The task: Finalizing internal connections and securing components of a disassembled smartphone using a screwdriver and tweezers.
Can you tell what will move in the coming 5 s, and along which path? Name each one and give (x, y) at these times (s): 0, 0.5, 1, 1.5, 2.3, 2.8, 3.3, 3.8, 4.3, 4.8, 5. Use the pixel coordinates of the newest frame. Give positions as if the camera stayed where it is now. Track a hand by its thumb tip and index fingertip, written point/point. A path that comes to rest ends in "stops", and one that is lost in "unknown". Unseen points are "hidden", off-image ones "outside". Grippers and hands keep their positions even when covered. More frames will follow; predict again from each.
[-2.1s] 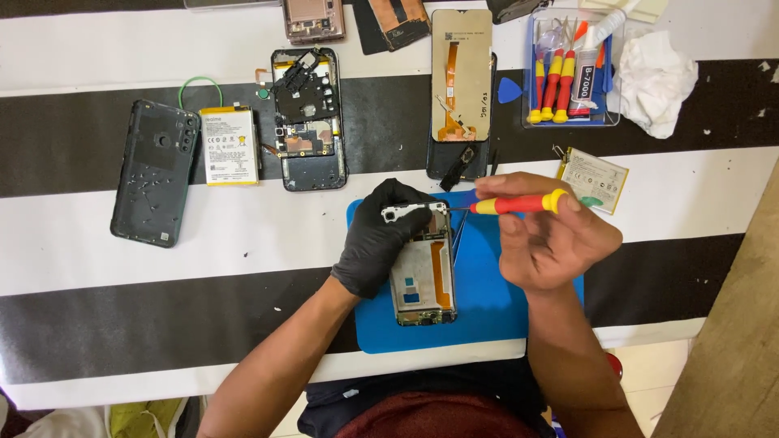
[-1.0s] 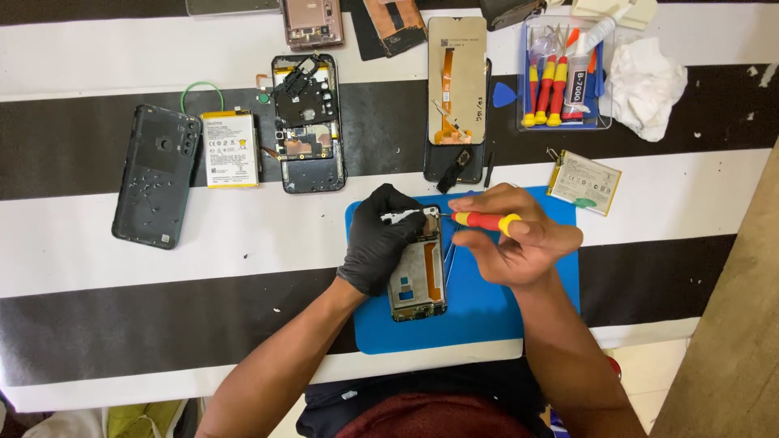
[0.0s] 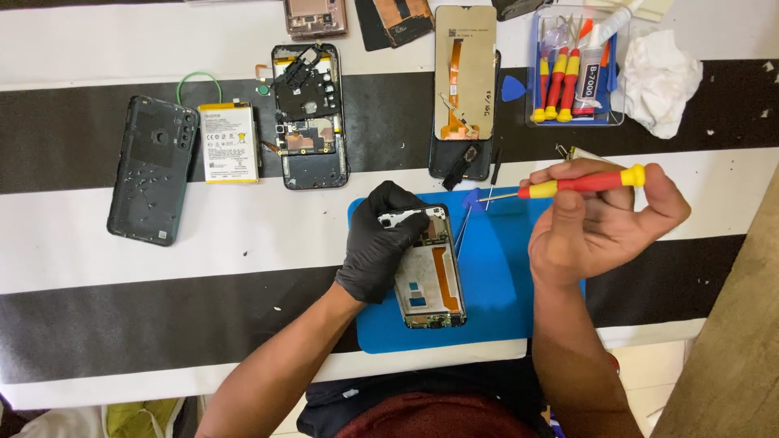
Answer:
opened smartphone chassis with orange flex cable: (427, 268) (430, 268) (421, 276) (423, 275) (430, 250) (425, 245) (422, 250) (424, 250) (424, 252) (433, 261) (433, 262)
red and yellow screwdriver: (570, 185) (542, 174) (487, 183) (482, 194) (481, 189) stops
left hand: (422, 216)/(418, 208) (412, 208)/(423, 200) (424, 193)/(444, 180) (412, 171)/(428, 178) (410, 200)/(409, 181) (427, 198)/(419, 182) (428, 203)/(423, 195) (426, 203)/(417, 193) (427, 203)/(417, 202) (430, 199)/(424, 192) (432, 197)/(425, 196)
right hand: (570, 191)/(646, 178) (536, 172)/(592, 128) (478, 177)/(500, 132) (477, 181)/(497, 133) (438, 206)/(431, 198) (448, 205)/(427, 189) (447, 210)/(427, 198) (448, 211)/(426, 197) (445, 224)/(427, 192) (453, 231)/(428, 188) (453, 224)/(426, 187)

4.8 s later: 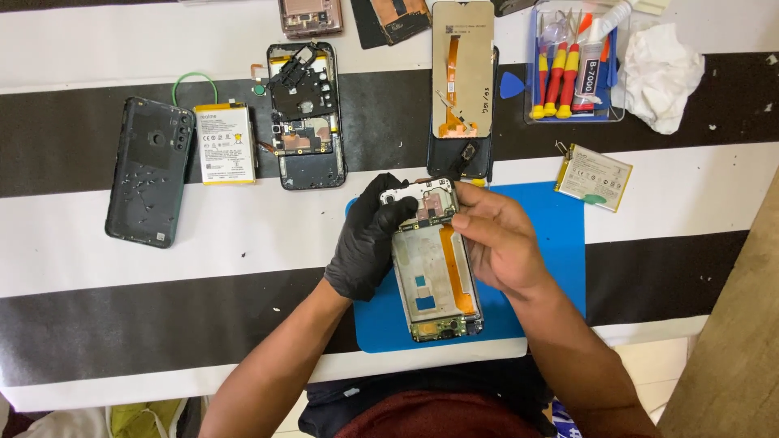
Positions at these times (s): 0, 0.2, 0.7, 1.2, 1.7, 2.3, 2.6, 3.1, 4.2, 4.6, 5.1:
opened smartphone chassis with orange flex cable: (432, 260) (432, 262) (436, 276) (441, 289) (449, 291) (418, 233) (419, 234) (423, 239) stops
red and yellow screwdriver: (478, 183) (478, 183) (478, 183) (478, 183) (478, 183) (478, 183) (474, 219) (538, 169) (477, 218) (477, 214) (486, 205)
left hand: (428, 198)/(422, 191) (430, 197)/(424, 196) (424, 211)/(415, 207) (418, 206)/(425, 205) (426, 200)/(421, 179) (438, 177)/(428, 164) (440, 188)/(428, 180) (431, 196)/(435, 191) (443, 183)/(430, 180) stops
right hand: (452, 231)/(427, 187) (452, 223)/(425, 186) (451, 234)/(424, 182) (462, 230)/(429, 180) (461, 227)/(426, 181) (500, 170)/(499, 161) (460, 218)/(482, 221) (524, 177)/(595, 131) (465, 212)/(503, 218) (481, 206)/(471, 210) (497, 203)/(496, 206)

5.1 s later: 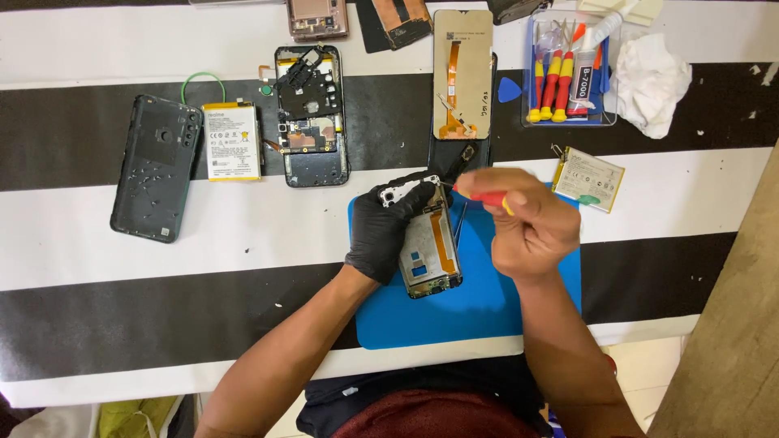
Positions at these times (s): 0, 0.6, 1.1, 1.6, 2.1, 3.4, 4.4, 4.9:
right hand: (496, 199)/(496, 200) (498, 199)/(498, 198) (501, 208)/(507, 209) (492, 204)/(495, 209) (485, 206)/(476, 214) (477, 198)/(515, 194) (479, 204)/(519, 190) (482, 196)/(531, 187)

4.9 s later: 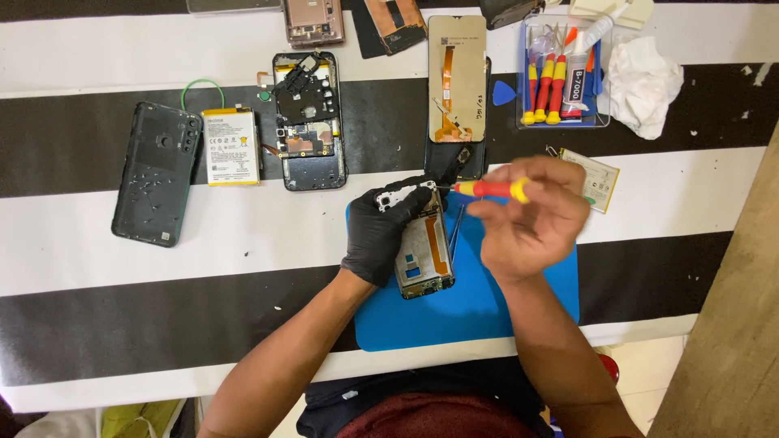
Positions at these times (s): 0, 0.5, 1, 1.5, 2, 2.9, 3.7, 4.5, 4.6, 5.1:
red and yellow screwdriver: hidden (486, 195) hidden (547, 200) (510, 260) (494, 238) stops
thin black screwdriver: (486, 170) (486, 170) (486, 170) (486, 170) (486, 170) (482, 179) (548, 177) (465, 175) (461, 177) (454, 188)
left hand: (436, 187)/(423, 186) (432, 184)/(424, 188) (436, 185)/(425, 184) (416, 190)/(420, 190) (433, 179)/(427, 183) (433, 185)/(424, 182) (447, 200)/(444, 186) (441, 193)/(432, 180) stops
right hand: (476, 196)/(524, 187) (495, 196)/(528, 193) (498, 197)/(528, 193) (548, 182)/(576, 150) (486, 205)/(496, 207) (492, 163)/(489, 166) (529, 162)/(533, 157) (480, 196)/(504, 174) (479, 196)/(500, 178) (481, 199)/(491, 184)

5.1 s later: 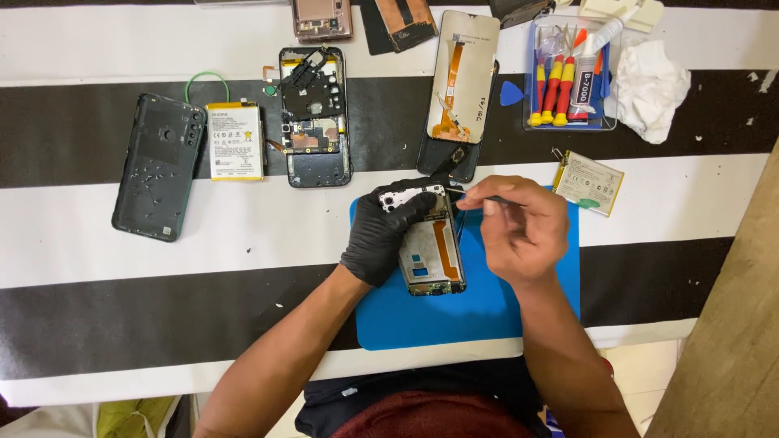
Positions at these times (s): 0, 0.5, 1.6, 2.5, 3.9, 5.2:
opened smartphone chassis with orange flex cable: (426, 241) (427, 239) (426, 235) (417, 229) (419, 243) (436, 272)
thin black screwdriver: (486, 197) (469, 201) (438, 194) hidden (478, 194) (507, 220)
left hand: (449, 189)/(439, 181) (444, 191)/(432, 181) (433, 170)/(418, 169) (426, 169)/(415, 168) (383, 177)/(401, 175) (347, 192)/(366, 192)
right hand: (489, 201)/(500, 186) (477, 206)/(478, 199) (454, 201)/(450, 203) (443, 211)/(433, 215) (480, 195)/(487, 189) (511, 211)/(535, 215)

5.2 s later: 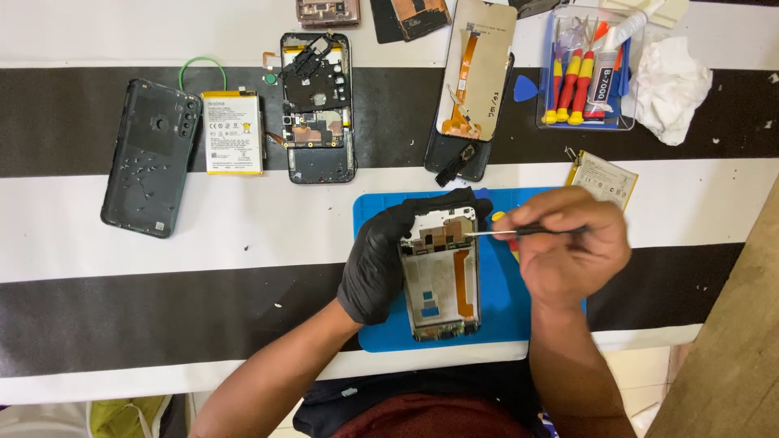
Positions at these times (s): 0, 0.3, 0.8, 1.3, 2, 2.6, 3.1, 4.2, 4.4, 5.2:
opened smartphone chassis with orange flex cable: (439, 273) (441, 278) (437, 279) (435, 277) (432, 275) (431, 271) (432, 274) (422, 284) (422, 283) (420, 275)
thin black screwdriver: (526, 231) (490, 231) (470, 226) (467, 218) (536, 220) (483, 209) (494, 218) (496, 234) (496, 236) (534, 231)
left hand: (349, 189)/(368, 188) (346, 196)/(362, 195) (343, 200)/(358, 198) (344, 201)/(357, 199) (398, 207)/(406, 202) (398, 210)/(407, 202) (406, 201)/(424, 189) (428, 212)/(436, 201) (455, 228)/(448, 204) (455, 215)/(440, 198)
right hand: (526, 218)/(551, 224) (494, 228)/(517, 234) (476, 234)/(490, 252) (479, 224)/(492, 235) (542, 216)/(545, 198) (470, 212)/(465, 200) (475, 211)/(459, 195) (471, 230)/(468, 230) (474, 229)/(472, 228) (514, 245)/(514, 221)

